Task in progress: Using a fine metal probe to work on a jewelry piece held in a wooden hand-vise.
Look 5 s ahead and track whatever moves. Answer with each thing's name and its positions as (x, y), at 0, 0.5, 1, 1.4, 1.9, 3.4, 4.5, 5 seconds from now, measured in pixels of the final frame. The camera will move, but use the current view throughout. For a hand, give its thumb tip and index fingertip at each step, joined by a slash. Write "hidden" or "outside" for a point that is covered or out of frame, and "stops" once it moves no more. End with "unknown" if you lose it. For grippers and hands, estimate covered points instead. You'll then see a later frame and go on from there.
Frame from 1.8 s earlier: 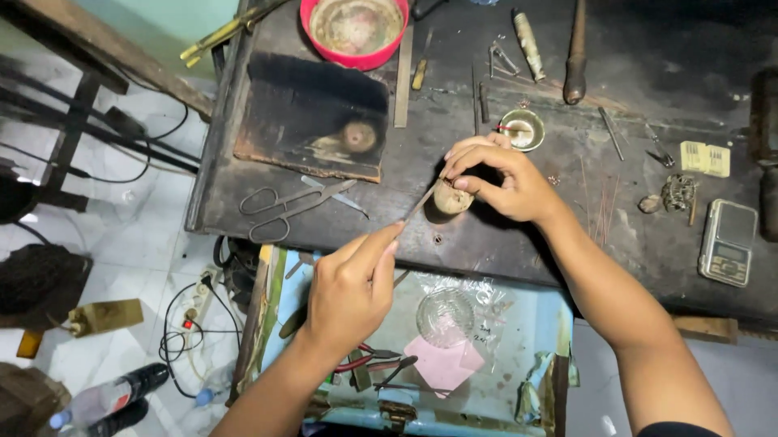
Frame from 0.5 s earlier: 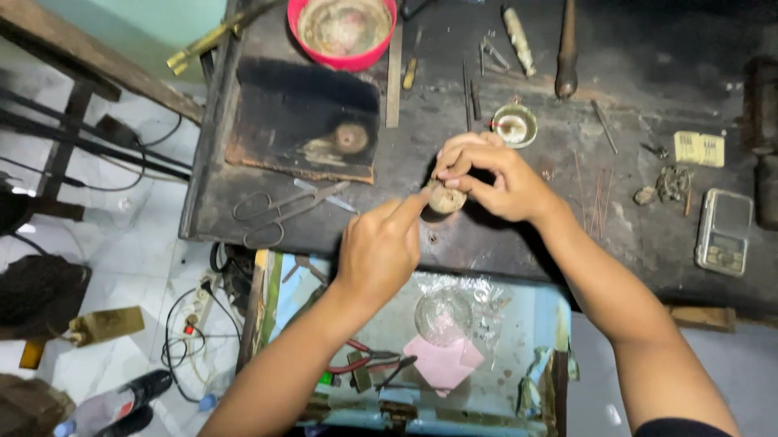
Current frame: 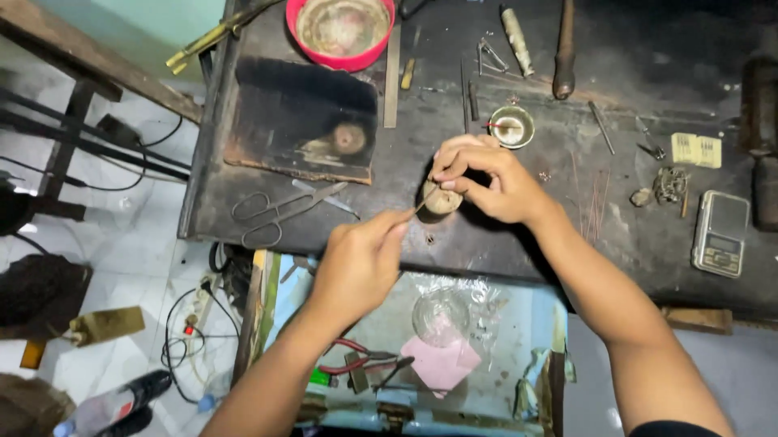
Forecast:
thin metal needle file: (423, 203) (428, 186) (433, 180) (432, 180) (418, 206) (430, 184) (432, 180) (429, 188)
left hand: (398, 229)/(417, 218) (423, 201)/(435, 194) (415, 206)/(431, 198) (414, 209)/(428, 201) (389, 236)/(408, 228) (416, 217)/(428, 205) (414, 207)/(425, 196) (415, 203)/(427, 199)

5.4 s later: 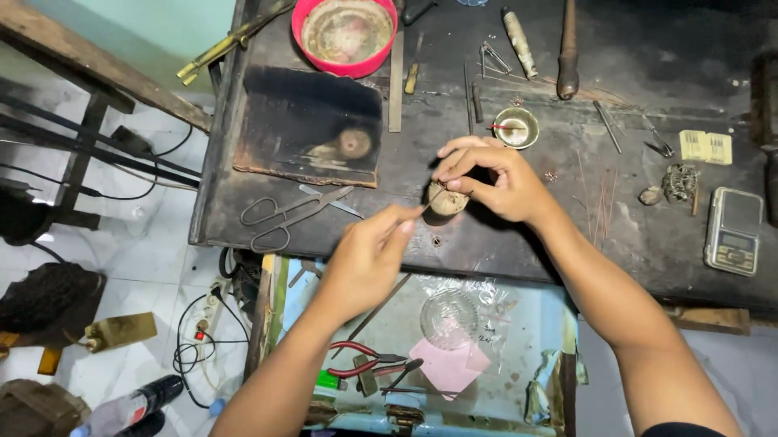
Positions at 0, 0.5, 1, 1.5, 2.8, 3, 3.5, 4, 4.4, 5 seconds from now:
thin metal needle file: (430, 202) (432, 203) (436, 188) (425, 209) (423, 211) (440, 185) (435, 196) (438, 185) (440, 189) (425, 209)
left hand: (405, 227)/(425, 217) (412, 233)/(423, 223) (425, 210)/(432, 202) (401, 239)/(414, 231) (397, 246)/(413, 235) (421, 213)/(438, 198) (424, 215)/(436, 206) (414, 217)/(432, 202) (426, 219)/(442, 199) (400, 239)/(415, 230)

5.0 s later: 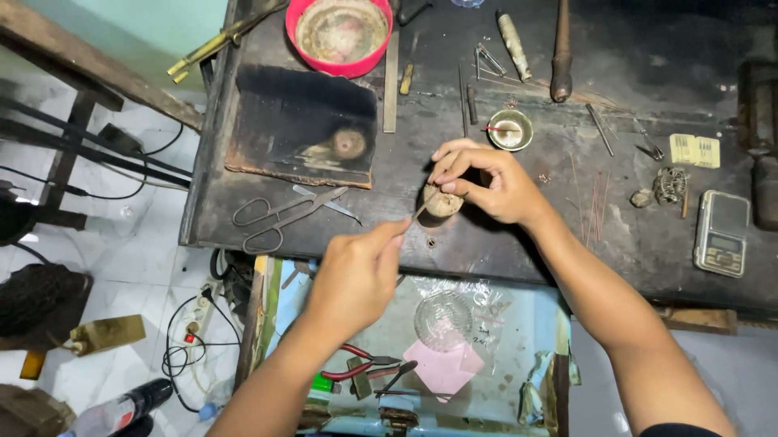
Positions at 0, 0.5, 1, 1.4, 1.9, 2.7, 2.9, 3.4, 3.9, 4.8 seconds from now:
thin metal needle file: (421, 210) (430, 188) (425, 205) (418, 211) (432, 194) (424, 196) (407, 213) (411, 215) (412, 214) (425, 204)
left hand: (395, 241)/(410, 231) (415, 219)/(431, 203) (400, 231)/(424, 221) (391, 237)/(414, 228) (419, 217)/(432, 208) (401, 228)/(417, 219) (374, 256)/(390, 239) (386, 259)/(397, 240) (385, 250)/(399, 236) (407, 231)/(421, 225)

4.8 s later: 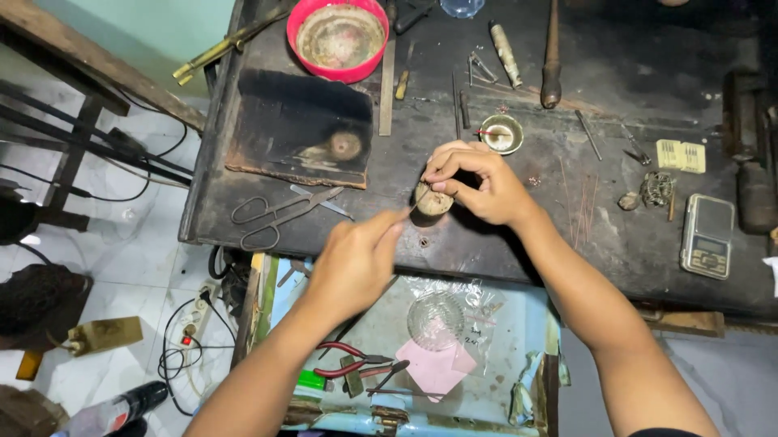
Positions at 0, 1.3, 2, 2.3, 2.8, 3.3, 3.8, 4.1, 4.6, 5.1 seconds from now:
thin metal needle file: (417, 203) (429, 184) (427, 184) (428, 179) (421, 189) (422, 189) (414, 205) (422, 194) (419, 196) (382, 218)
left hand: (399, 228)/(413, 222) (411, 210)/(430, 196) (405, 210)/(425, 193) (402, 215)/(421, 197) (407, 207)/(419, 202) (409, 210)/(424, 203) (394, 228)/(408, 222) (404, 218)/(418, 211) (400, 223)/(413, 213) (355, 263)/(363, 240)

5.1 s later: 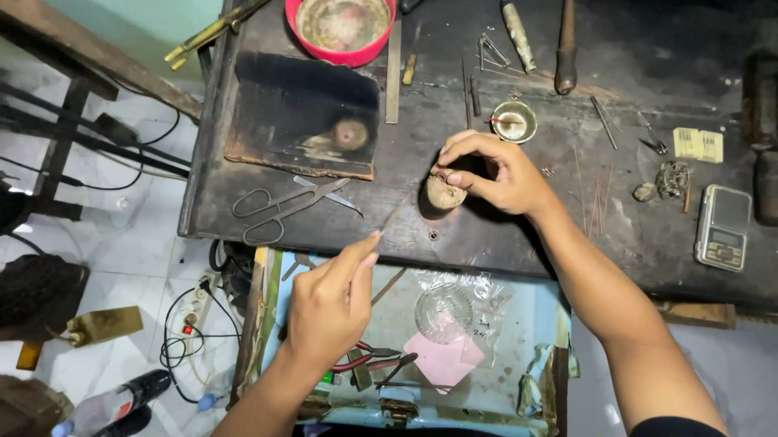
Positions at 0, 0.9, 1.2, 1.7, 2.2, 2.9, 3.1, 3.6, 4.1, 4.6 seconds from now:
thin metal needle file: (395, 214) (434, 192) (442, 181) (423, 201) (419, 205) (434, 186) (425, 200) (440, 179) stops
left hand: (367, 261)/(375, 237) (414, 215)/(426, 208) (424, 204)/(444, 189) (391, 236)/(405, 223) (389, 248)/(400, 229) (418, 208)/(433, 198) (395, 235)/(412, 226) (420, 203)/(437, 190) (426, 206)/(442, 193) (423, 213)/(437, 200)
right hand: (448, 178)/(442, 164) (443, 180)/(449, 177) (443, 182)/(450, 181) (445, 179)/(443, 174) (445, 179)/(443, 170) (444, 178)/(446, 177) stops

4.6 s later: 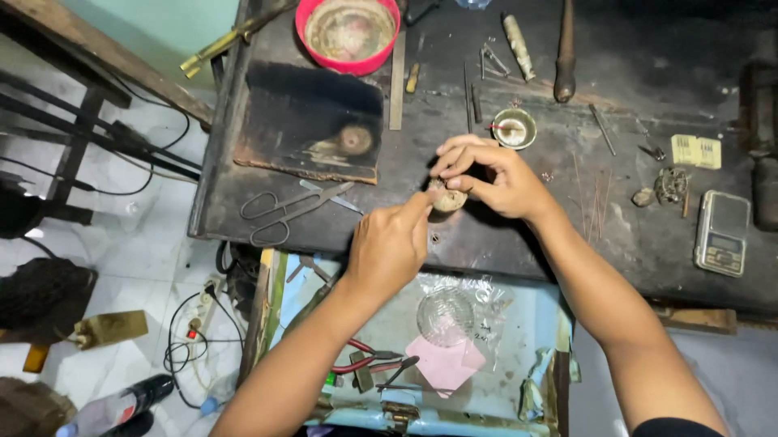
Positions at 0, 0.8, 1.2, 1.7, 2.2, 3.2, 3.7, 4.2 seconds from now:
thin metal needle file: (439, 186) (439, 183) (439, 180) (437, 192) (429, 191) (433, 186) (433, 191) (423, 202)
left hand: (423, 213)/(436, 201) (419, 212)/(433, 203) (417, 206)/(432, 196) (420, 209)/(433, 198) (405, 215)/(421, 205) (415, 205)/(430, 200) (412, 214)/(434, 202) (395, 227)/(415, 219)
right hand: (444, 183)/(445, 179) (440, 182)/(448, 182) (445, 182)/(443, 164) (442, 182)/(440, 177) (441, 180)/(445, 179) (442, 182)/(439, 169) (441, 177)/(440, 175) (443, 179)/(444, 176)

